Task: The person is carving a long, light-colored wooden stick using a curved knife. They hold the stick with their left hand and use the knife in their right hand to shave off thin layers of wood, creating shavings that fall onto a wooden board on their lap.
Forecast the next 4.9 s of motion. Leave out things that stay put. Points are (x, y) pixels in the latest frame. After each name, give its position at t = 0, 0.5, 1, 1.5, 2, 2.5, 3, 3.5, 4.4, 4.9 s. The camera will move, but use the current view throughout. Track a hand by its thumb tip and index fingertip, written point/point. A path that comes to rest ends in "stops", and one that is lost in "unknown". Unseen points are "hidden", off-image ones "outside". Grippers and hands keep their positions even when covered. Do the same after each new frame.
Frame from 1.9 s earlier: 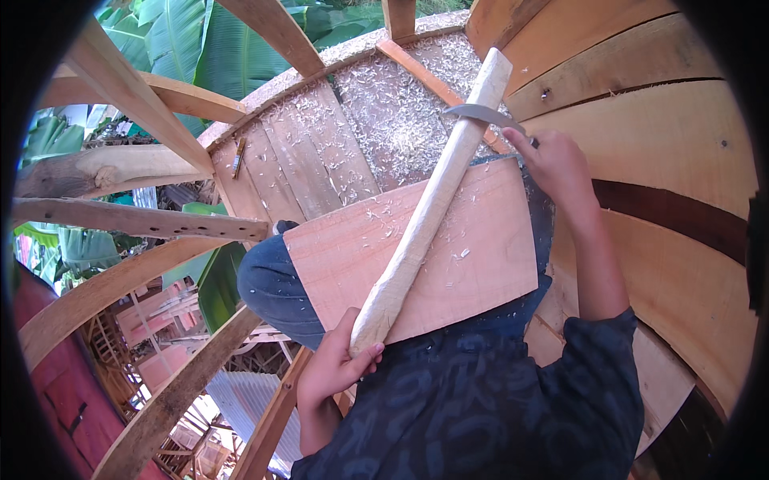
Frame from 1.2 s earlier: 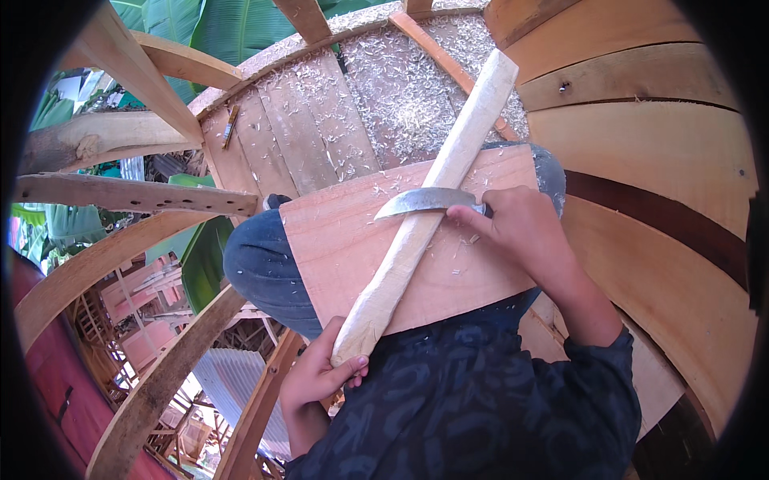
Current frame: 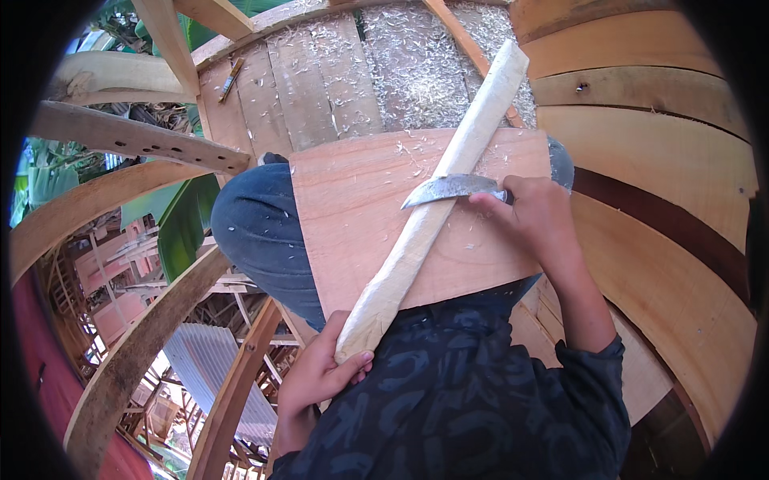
long pale wooden stick: (435, 204) (424, 214) (408, 236) (416, 196) (402, 191) (411, 198) (417, 199) (396, 212) (404, 222) (416, 213)
curved knife: (469, 186) (466, 176) (549, 109) (531, 76) (559, 105) (553, 117) (564, 115) (550, 107) (576, 113) (569, 119)
left hand: (368, 356)/(365, 327) (353, 368)/(352, 336) (323, 383)/(324, 358) (297, 338)/(286, 303) unknown
right hand: (479, 187)/(520, 200) (468, 185)/(511, 196) (551, 123)/(572, 164) (520, 107)/(542, 100) (529, 125)/(536, 112) (527, 141)/(536, 127) (535, 141)/(543, 126) (524, 141)/(534, 125) (542, 145)/(550, 129) (534, 147)/(541, 131)

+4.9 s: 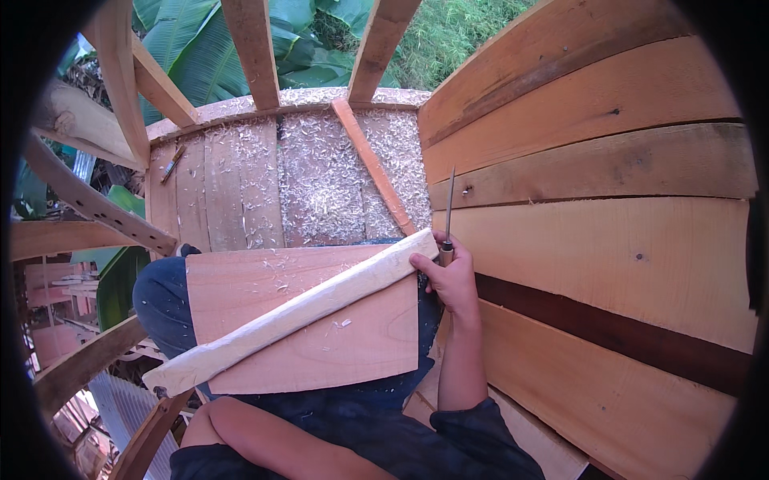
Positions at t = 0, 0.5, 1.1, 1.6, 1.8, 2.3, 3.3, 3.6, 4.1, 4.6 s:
long pale wooden stick: (296, 313) (290, 312) (310, 299) (299, 300) (310, 290) (324, 285) (334, 286) (334, 286) (330, 285) (319, 293)
curved knife: (448, 222) (446, 218) (460, 202) (415, 248) (351, 294) (409, 213) (367, 267) (410, 225) (374, 257) (372, 257)
left hand: (446, 406)/(455, 386) (418, 418)/(418, 404) (221, 397)/(191, 360) (234, 412)/(228, 392) (254, 405)/(250, 386) (269, 399)/(264, 381) (272, 397)/(267, 377) (274, 398)/(266, 378) (271, 399)/(262, 377) (263, 405)/(260, 388)
right hand: (408, 254)/(422, 236) (409, 252)/(422, 234) (416, 230)/(429, 214) (411, 277)/(418, 280) (365, 313)/(386, 319) (411, 245)/(428, 267) (374, 285)/(407, 294) (415, 247)/(437, 267) (375, 273)/(407, 283) (385, 268)/(410, 281)

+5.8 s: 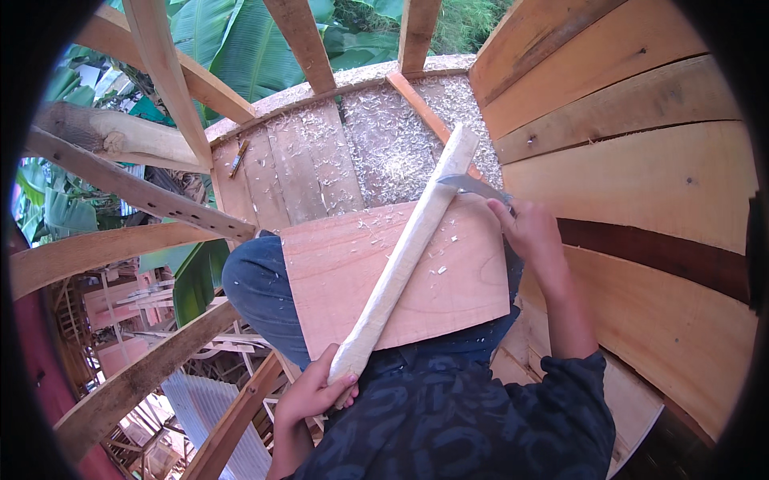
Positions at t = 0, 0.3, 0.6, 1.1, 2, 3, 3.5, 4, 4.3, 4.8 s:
long pale wooden stick: (407, 252) (404, 249) (397, 249) (397, 230) (399, 238) (411, 249) (411, 250) (412, 247) (412, 250) (410, 260)
curved knife: (482, 188) (481, 166) (443, 215) (416, 243) (469, 190) (433, 274) (513, 196) (487, 201) (442, 275) (501, 193)
left hand: (355, 375)/(354, 361) (355, 373)/(356, 356) (342, 370)/(336, 353) (339, 351)/(335, 336) (347, 357)/(337, 338) (355, 363)/(337, 328) (358, 364)/(341, 327) (369, 361)/(343, 325) (368, 364)/(345, 329) (370, 375)/(357, 341)
right hand: (491, 199)/(511, 221) (480, 185)/(501, 207) (453, 229)/(474, 242) (422, 257)/(452, 257) (475, 208)/(498, 225) (436, 287)/(471, 287) (508, 214)/(531, 237) (487, 232)/(515, 246) (449, 284)/(484, 285) (493, 220)/(517, 237)

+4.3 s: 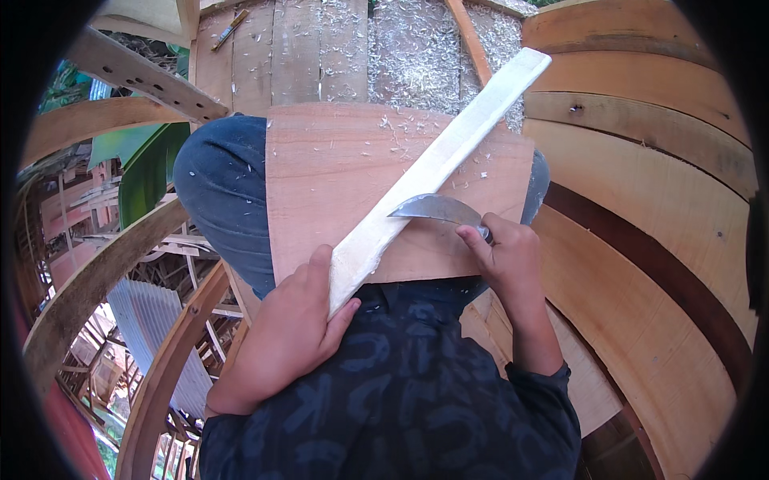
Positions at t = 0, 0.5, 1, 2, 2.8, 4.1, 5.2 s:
curved knife: (452, 210) (539, 147) (515, 131) (469, 178) (450, 194) (456, 187) (426, 197)
left hand: (348, 301)/(325, 251) (351, 316)/(336, 269) (352, 312)/(339, 269) (343, 281)/(313, 232) (341, 282)/(314, 229) (350, 296)/(314, 254) (359, 282)/(327, 260)
right hand: (461, 224)/(493, 235) (525, 171)/(537, 197) (509, 160)/(527, 186) (479, 219)/(484, 211) (463, 234)/(471, 226) (469, 225)/(479, 220) (445, 224)/(467, 233)

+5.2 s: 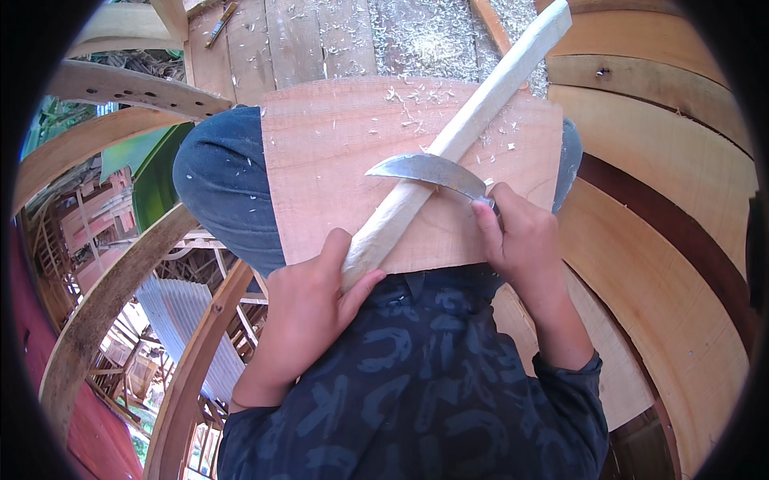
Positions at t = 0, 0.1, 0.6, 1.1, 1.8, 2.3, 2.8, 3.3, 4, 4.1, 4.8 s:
curved knife: (449, 175) (456, 172) (452, 186) (464, 174) (476, 153) (583, 116) (587, 112) (585, 98) (473, 140) (527, 90) (540, 83)
left hand: (380, 273)/(345, 251) (381, 274)/(345, 254) (381, 273)/(346, 250) (382, 273)/(346, 252) (376, 272)/(345, 257) (373, 280)/(340, 263) (372, 284)/(338, 261) (375, 283)/(341, 257) (368, 276)/(338, 264) (365, 276)/(337, 268) (362, 276)/(336, 270)
right hand: (472, 204)/(497, 213) (486, 191)/(510, 202) (489, 203)/(509, 214) (501, 191)/(521, 206) (507, 180)/(525, 195) (581, 144)/(583, 163) (585, 138)/(587, 162) (580, 131)/(584, 154) (515, 155)/(533, 169) (535, 134)/(549, 153) (546, 118)/(558, 142)

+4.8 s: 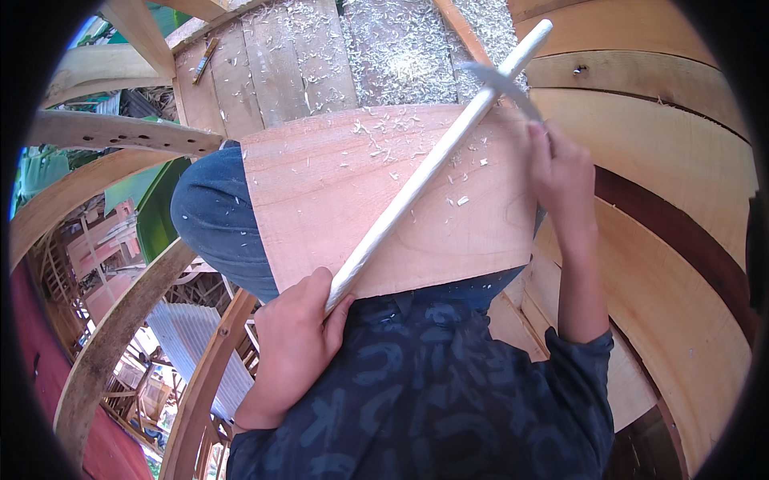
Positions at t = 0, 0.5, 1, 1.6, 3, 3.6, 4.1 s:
curved knife: (514, 94) (476, 128) (493, 116) (444, 204) (552, 114) (530, 115) (449, 175)
left hand: (350, 298)/(325, 295) (349, 296)/(321, 288) (332, 292)/(319, 275) (347, 307)/(334, 267) (350, 313)/(336, 280) (345, 310)/(335, 280) (337, 301)/(341, 279)
right hand: (522, 130)/(538, 152) (507, 146)/(529, 163) (509, 148)/(521, 163) (466, 225)/(487, 233) (559, 151)/(565, 178) (531, 152)/(542, 177) (470, 187)/(498, 200)

